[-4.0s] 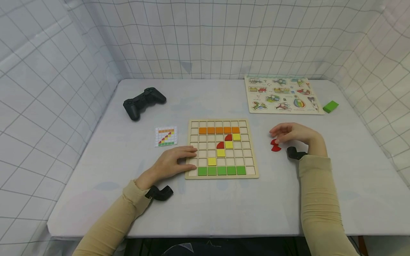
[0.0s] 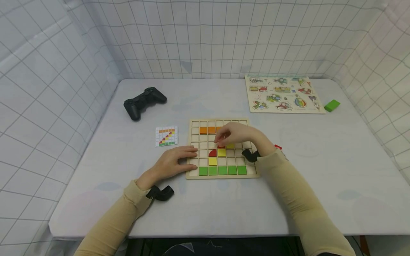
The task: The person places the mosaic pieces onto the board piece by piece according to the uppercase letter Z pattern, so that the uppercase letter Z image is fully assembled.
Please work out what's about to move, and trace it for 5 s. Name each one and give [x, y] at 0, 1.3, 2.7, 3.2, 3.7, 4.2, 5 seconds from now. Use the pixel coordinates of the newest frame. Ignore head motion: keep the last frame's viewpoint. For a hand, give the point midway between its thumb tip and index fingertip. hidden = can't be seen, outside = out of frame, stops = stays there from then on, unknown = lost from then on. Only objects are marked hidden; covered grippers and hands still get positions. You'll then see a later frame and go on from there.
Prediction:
red quarter-circle mosaic piece: [278, 147] [278, 147] [276, 149] [272, 146] [268, 141] [263, 140] [233, 143]
right hand: [211, 144] [262, 133] [266, 146] [266, 146] [261, 141] [255, 142] [225, 141]

